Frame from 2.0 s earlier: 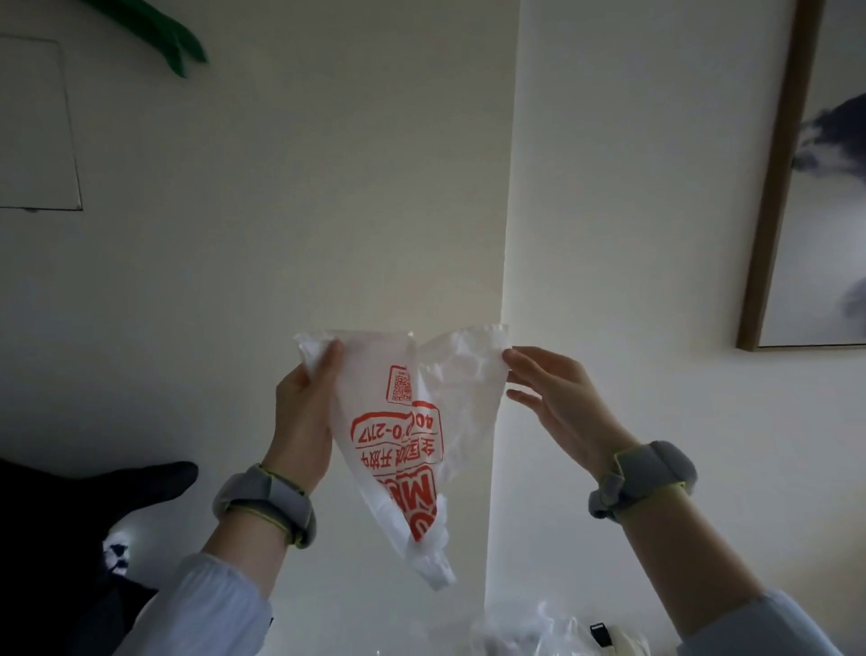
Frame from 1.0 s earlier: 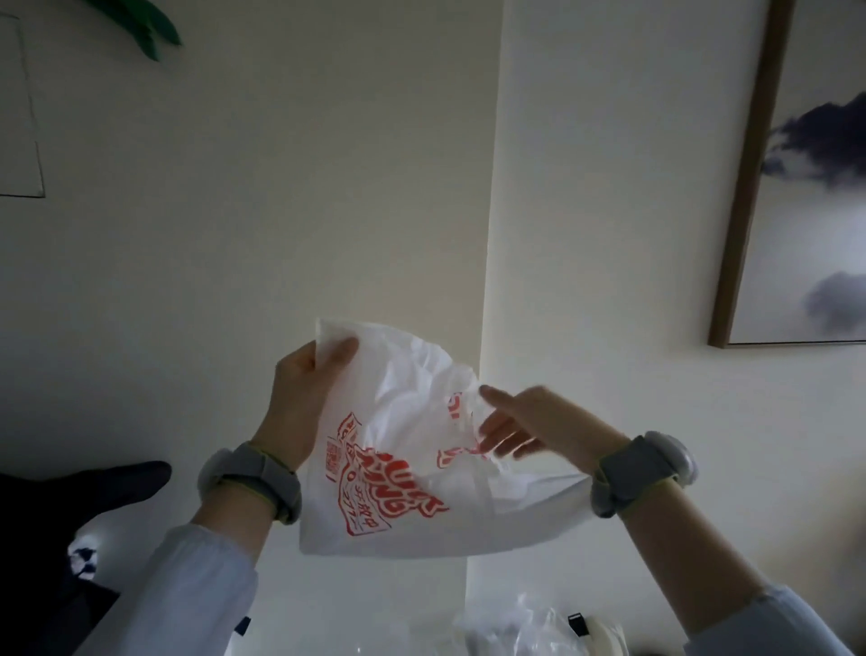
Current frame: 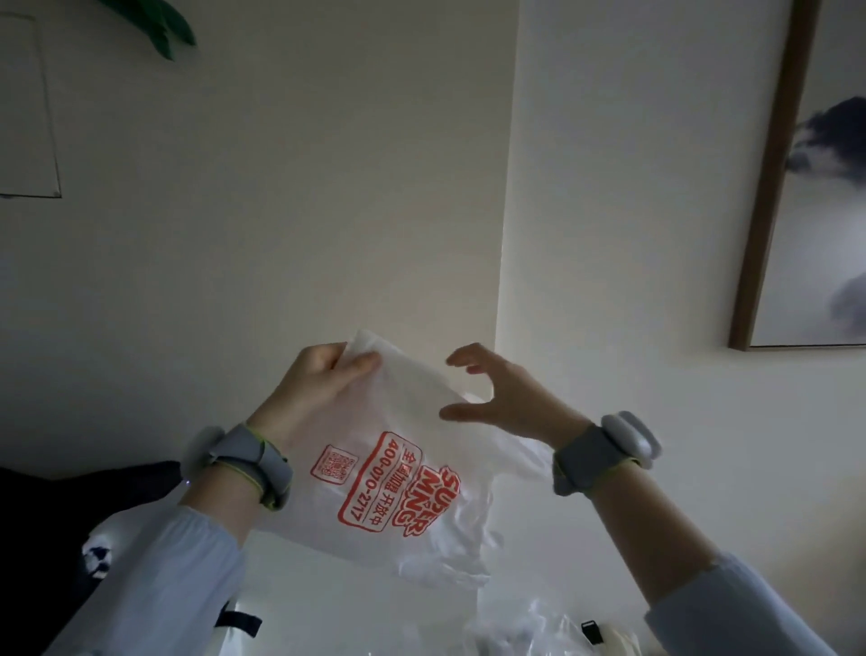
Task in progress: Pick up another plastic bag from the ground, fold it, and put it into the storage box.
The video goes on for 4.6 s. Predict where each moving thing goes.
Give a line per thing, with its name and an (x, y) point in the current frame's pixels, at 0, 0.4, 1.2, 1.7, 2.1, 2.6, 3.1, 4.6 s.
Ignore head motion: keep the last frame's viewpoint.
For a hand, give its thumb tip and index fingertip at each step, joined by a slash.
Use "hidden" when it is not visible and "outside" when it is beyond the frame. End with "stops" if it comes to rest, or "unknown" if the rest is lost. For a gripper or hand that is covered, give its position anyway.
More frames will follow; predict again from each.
small white plastic bag with red cartoon logo: (392, 467) (420, 434) (440, 394) (439, 387) (436, 433) (438, 442) (442, 438) (453, 452)
left hand: (382, 351)/(381, 366) (348, 343)/(314, 316) (375, 435)/(392, 420) (357, 438)/(375, 412) (336, 428)/(304, 426) (353, 381)/(338, 340) (352, 368)/(357, 364) (328, 340)/(322, 340)
right hand: (437, 413)/(443, 358) (493, 386)/(488, 394) (528, 394)/(516, 398) (528, 413)/(512, 404) (538, 409)/(546, 416) (527, 377)/(533, 339) (522, 385)/(515, 387) (483, 395)/(478, 342)

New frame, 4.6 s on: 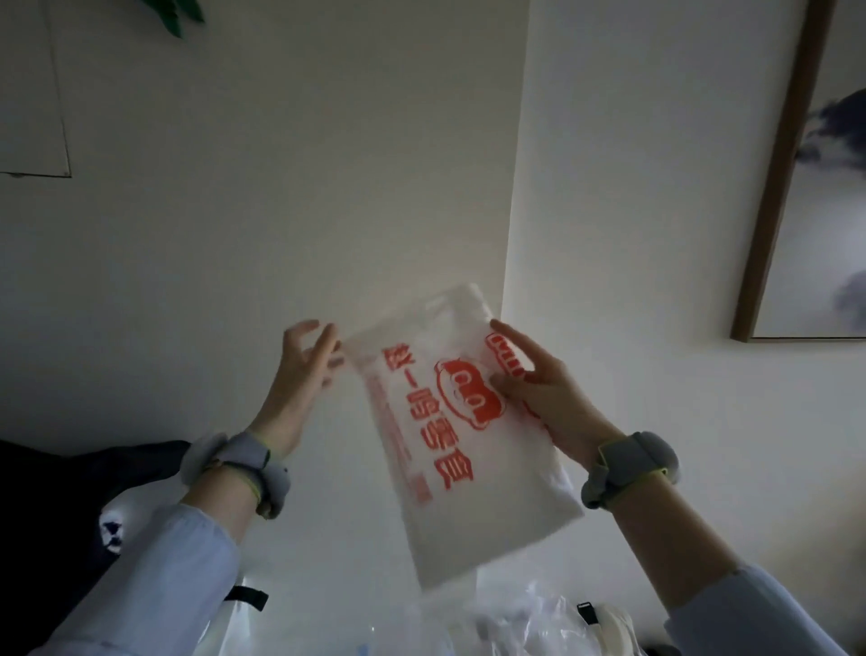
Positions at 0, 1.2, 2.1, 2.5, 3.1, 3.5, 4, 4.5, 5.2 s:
small white plastic bag with red cartoon logo: (460, 433) (430, 486) (455, 469) (442, 492) (407, 479) (417, 472) (400, 504) outside outside
left hand: (338, 322)/(331, 323) (452, 456)/(456, 388) (421, 386)/(447, 383) (444, 393)/(408, 419) (387, 384)/(375, 395) (375, 385)/(371, 401) (340, 427)/(332, 444) (301, 645)/(300, 619) outside
right hand: (490, 378)/(485, 327) (468, 419)/(440, 400) (494, 367)/(499, 402) (450, 388)/(445, 380) (447, 432)/(460, 465) (481, 415)/(474, 427) (460, 448)/(459, 495) (408, 610)/outside outside

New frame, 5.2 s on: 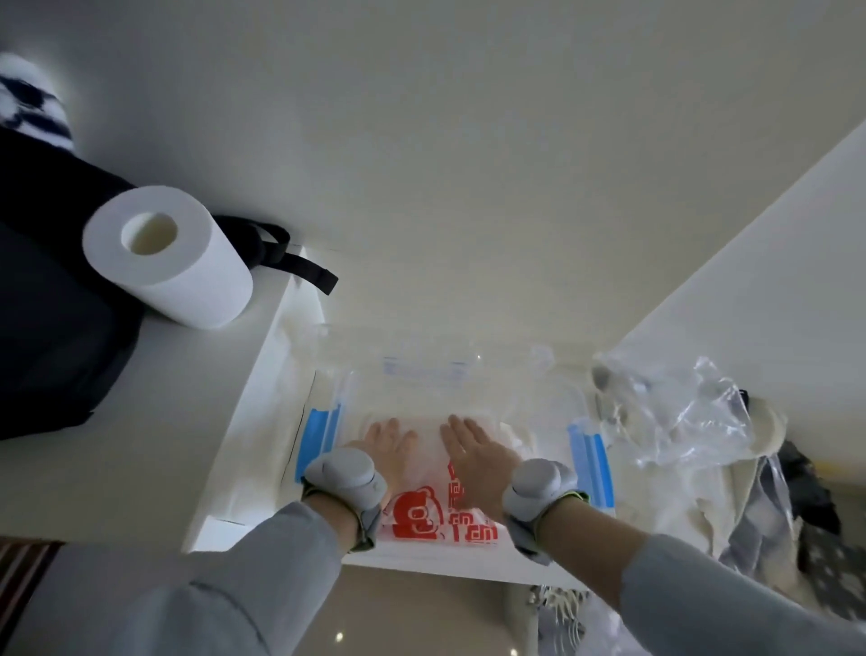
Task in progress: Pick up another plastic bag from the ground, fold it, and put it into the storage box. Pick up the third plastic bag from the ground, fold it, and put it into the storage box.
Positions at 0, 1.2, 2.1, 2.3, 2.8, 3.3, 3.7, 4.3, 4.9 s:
small white plastic bag with red cartoon logo: (430, 480) (370, 454) (370, 454) (370, 454) (370, 454) (370, 454) (370, 454) hidden hidden
left hand: (400, 459)/(417, 418) (680, 551)/(723, 472) outside outside outside outside unknown
right hand: (456, 489)/(441, 420) (702, 558)/(687, 479) outside outside outside unknown

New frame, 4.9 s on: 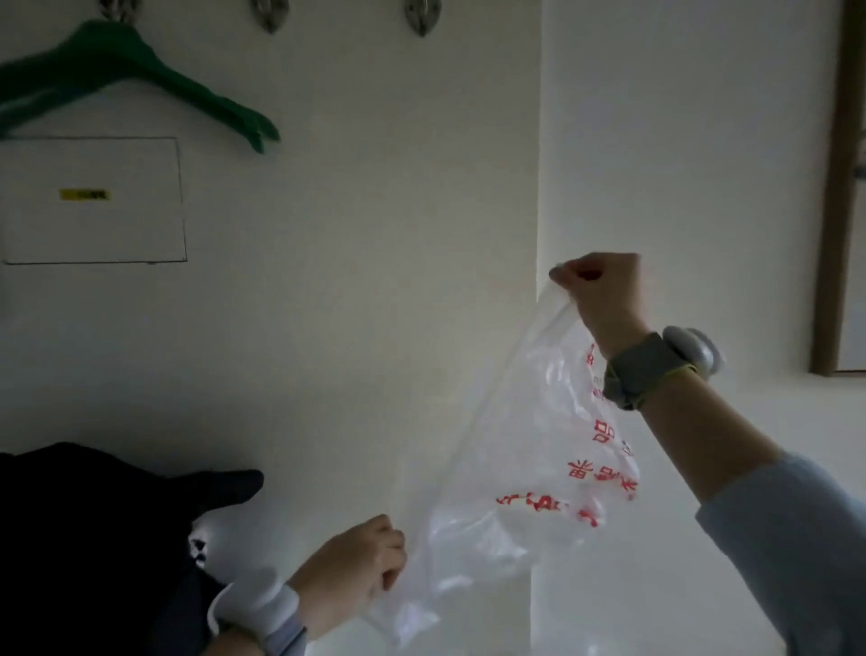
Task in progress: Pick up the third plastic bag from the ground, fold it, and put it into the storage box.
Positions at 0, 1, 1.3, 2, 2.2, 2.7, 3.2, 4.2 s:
large translucent plastic bag with red text: (521, 473) (437, 500) (431, 500) (414, 496) (429, 520) (432, 498) (430, 516) (410, 493)
left hand: (369, 600)/(376, 597) (415, 356)/(416, 354) (394, 331)/(399, 335) (332, 326)/(319, 325) (417, 380)/(412, 353) (398, 373)/(396, 377) (396, 389)/(394, 396) (367, 323)/(361, 350)
right hand: (548, 267)/(552, 271) (455, 353)/(445, 347) (423, 364)/(425, 374) (472, 401)/(477, 402) (431, 392)/(435, 388) (493, 370)/(492, 375) (506, 357)/(508, 381) (467, 410)/(464, 410)

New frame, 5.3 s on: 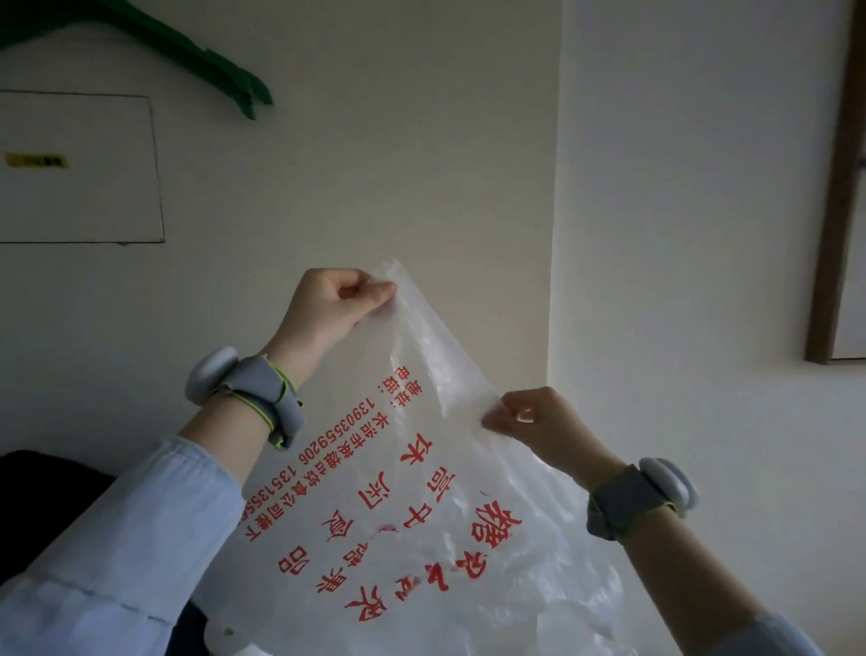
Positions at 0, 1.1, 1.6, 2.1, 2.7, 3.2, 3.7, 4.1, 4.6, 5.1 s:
large translucent plastic bag with red text: (406, 507) (408, 527) (405, 516) (395, 505) (407, 530) (463, 442) (495, 509) (490, 495) (560, 466) (593, 448)
left hand: (395, 283)/(388, 299) (367, 306)/(371, 318) (346, 294)/(351, 311) (311, 287)/(316, 300) (450, 322)/(444, 330) (292, 281)/(270, 292) (460, 323)/(456, 334) (437, 385)/(416, 363) (441, 450)/(424, 449) (417, 505)/(408, 497)
right hand: (481, 415)/(483, 423) (544, 462)/(531, 471) (553, 460)/(561, 486) (606, 441)/(615, 464) (440, 386)/(441, 371) (581, 285)/(571, 283) (516, 306)/(537, 280) (507, 300)/(506, 311) (543, 251)/(546, 255) (567, 230)/(562, 243)

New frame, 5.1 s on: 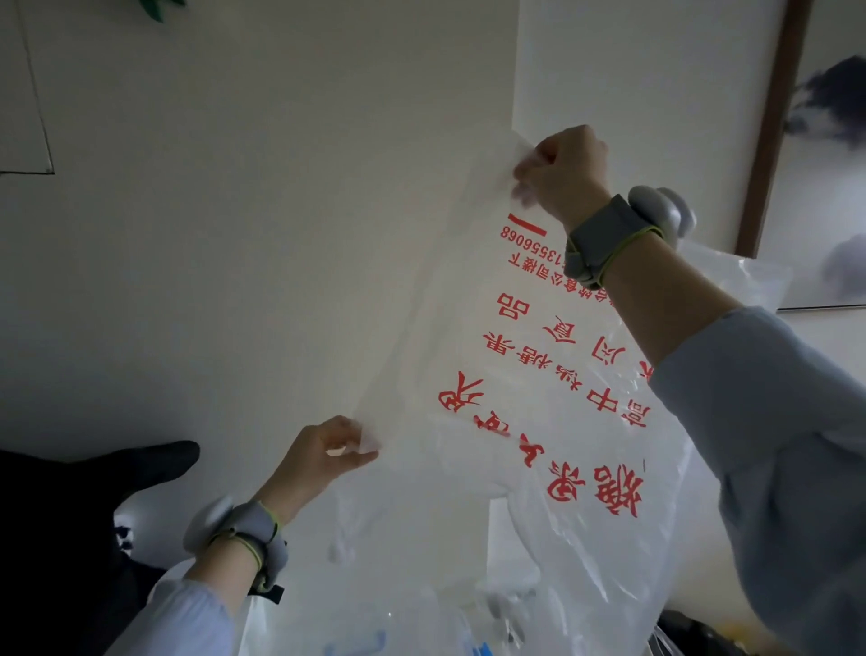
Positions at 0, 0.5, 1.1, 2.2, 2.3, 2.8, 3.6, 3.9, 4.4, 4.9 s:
large translucent plastic bag with red text: (548, 392) (545, 418) (447, 416) (413, 372) (418, 371) (404, 406) (422, 425) (400, 429) (438, 498) (407, 490)
left hand: (374, 458)/(364, 451) (379, 522)/(356, 545) (397, 313)/(400, 310) (251, 351)/(267, 345) (284, 376)/(300, 370) (252, 376)/(264, 379) (256, 356)/(276, 362) (248, 365)/(262, 341) (412, 365)/(425, 331) (379, 355)/(388, 364)
right hand: (528, 171)/(523, 185) (497, 193)/(490, 207) (446, 196)/(459, 166) (550, 348)/(548, 346) (548, 336)/(551, 344) (569, 366)/(553, 358) (572, 331)/(559, 350) (567, 387)/(555, 348) (406, 379)/(420, 378) (449, 328)/(429, 335)

